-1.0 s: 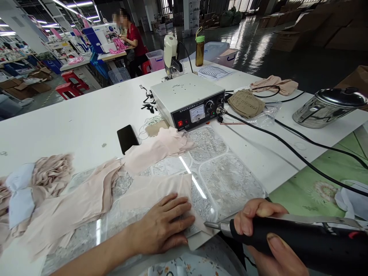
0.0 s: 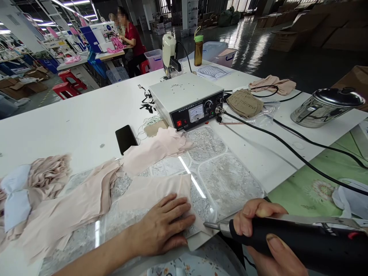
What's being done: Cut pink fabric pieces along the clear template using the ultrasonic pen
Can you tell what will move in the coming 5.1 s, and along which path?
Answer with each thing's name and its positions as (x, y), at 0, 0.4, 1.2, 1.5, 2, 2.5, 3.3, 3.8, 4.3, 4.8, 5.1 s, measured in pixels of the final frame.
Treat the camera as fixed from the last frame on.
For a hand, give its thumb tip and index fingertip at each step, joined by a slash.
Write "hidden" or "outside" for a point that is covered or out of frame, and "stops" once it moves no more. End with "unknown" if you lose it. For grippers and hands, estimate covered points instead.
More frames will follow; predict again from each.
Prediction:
black ultrasonic cutting pen: (298, 240) (299, 241) (292, 242) (289, 243) (288, 243) (276, 237) (290, 242) (292, 245) (288, 244) (284, 235) (279, 233)
right hand: (272, 228)/(263, 219) (272, 228)/(263, 220) (269, 233)/(262, 226) (258, 230)/(256, 226) (258, 233)/(257, 230) (244, 224)/(244, 223) (258, 237)/(251, 228) (258, 238)/(251, 228) (255, 234)/(251, 228) (254, 225)/(249, 218) (250, 224)/(246, 218)

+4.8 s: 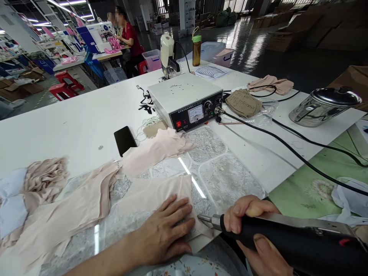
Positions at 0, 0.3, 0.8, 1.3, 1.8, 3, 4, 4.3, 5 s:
black ultrasonic cutting pen: (289, 238) (285, 236) (280, 237) (270, 229) (278, 225) (268, 219) (275, 224) (279, 227) (274, 223)
right hand: (259, 228)/(253, 221) (255, 227)/(250, 221) (244, 226)/(245, 224) (241, 220)/(239, 216) (240, 213)/(240, 207) (235, 208)/(234, 203) (241, 214)/(239, 211) (246, 213)/(244, 210) (239, 212)/(238, 209)

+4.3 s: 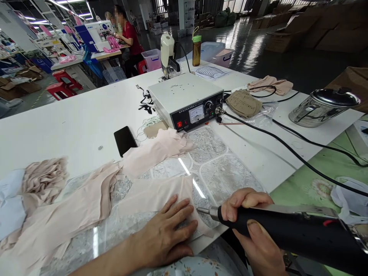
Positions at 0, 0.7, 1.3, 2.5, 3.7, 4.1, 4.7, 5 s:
black ultrasonic cutting pen: (284, 228) (279, 224) (297, 229) hidden hidden hidden (302, 223) (310, 198)
thin pale pink fabric piece: (151, 204) (151, 204) (152, 207) (158, 210) (131, 222) (128, 233) (138, 221) (147, 216)
left hand: (193, 256)/(199, 226) (193, 256)/(198, 225) (186, 260)/(194, 231) (143, 224)/(145, 228) (155, 177)/(154, 169) (154, 193)/(158, 190) (175, 240)/(185, 222) (192, 225)/(201, 220)
right hand: (250, 215)/(248, 211) (243, 213)/(242, 209) (265, 217)/(261, 211) unknown

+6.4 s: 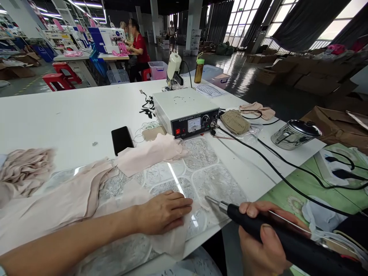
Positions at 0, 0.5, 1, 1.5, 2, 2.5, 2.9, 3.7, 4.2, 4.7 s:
black ultrasonic cutting pen: (287, 243) (286, 241) (305, 240) (292, 201) (289, 202) (292, 207) (287, 206) (283, 205) (281, 202) (277, 203)
thin pale pink fabric piece: (144, 212) (144, 212) (144, 212) (151, 207) stops
left hand: (185, 223)/(193, 211) (185, 224)/(193, 211) (187, 223)/(195, 212) (195, 216)/(202, 211) stops
right hand: (265, 224)/(284, 217) (265, 228)/(281, 220) (288, 227)/(300, 217) (260, 188)/(259, 178) (265, 195)/(257, 180) (272, 200)/(265, 186) (266, 198)/(261, 187) (262, 198)/(257, 191) (260, 194)/(256, 187) (257, 196)/(254, 187)

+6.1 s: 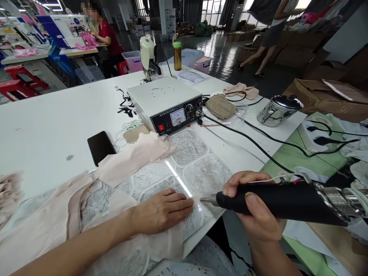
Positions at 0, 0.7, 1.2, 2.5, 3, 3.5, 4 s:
black ultrasonic cutting pen: (271, 201) (266, 206) (273, 206) (264, 205) (267, 209) (277, 217) (275, 226)
thin pale pink fabric piece: (138, 217) (138, 217) (138, 217) (131, 226) (129, 230) (120, 227) (112, 230)
left hand: (187, 217)/(194, 210) (187, 217)/(194, 211) (185, 220)/(192, 212) (176, 232)/(179, 229) (183, 242)/(183, 225) (166, 227)/(175, 221) (152, 223)/(163, 221)
right hand: (248, 193)/(244, 185) (239, 199)/(237, 191) (248, 198)/(245, 189) (249, 195)/(246, 185) (250, 203)/(248, 190) (254, 208)/(252, 193) (252, 216)/(249, 202)

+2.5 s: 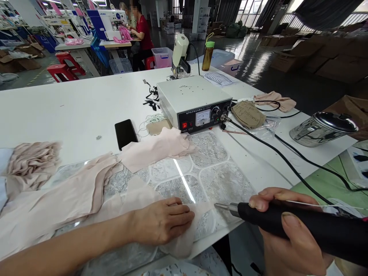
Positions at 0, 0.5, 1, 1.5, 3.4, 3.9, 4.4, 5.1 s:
black ultrasonic cutting pen: (305, 228) (310, 234) (322, 247) (321, 256) hidden hidden hidden (262, 232)
thin pale pink fabric piece: (147, 211) (145, 214) (136, 210) (129, 210) (123, 214) stops
left hand: (188, 229)/(190, 226) (195, 241)/(195, 224) (179, 222)/(187, 218) (167, 214)/(176, 214) (180, 226)/(188, 212) (178, 226)/(190, 214) (170, 227)/(193, 218) (175, 234)/(194, 221)
right hand: (284, 213)/(281, 201) (287, 222)/(284, 208) (292, 229)/(289, 212) (289, 236)/(286, 221) unknown

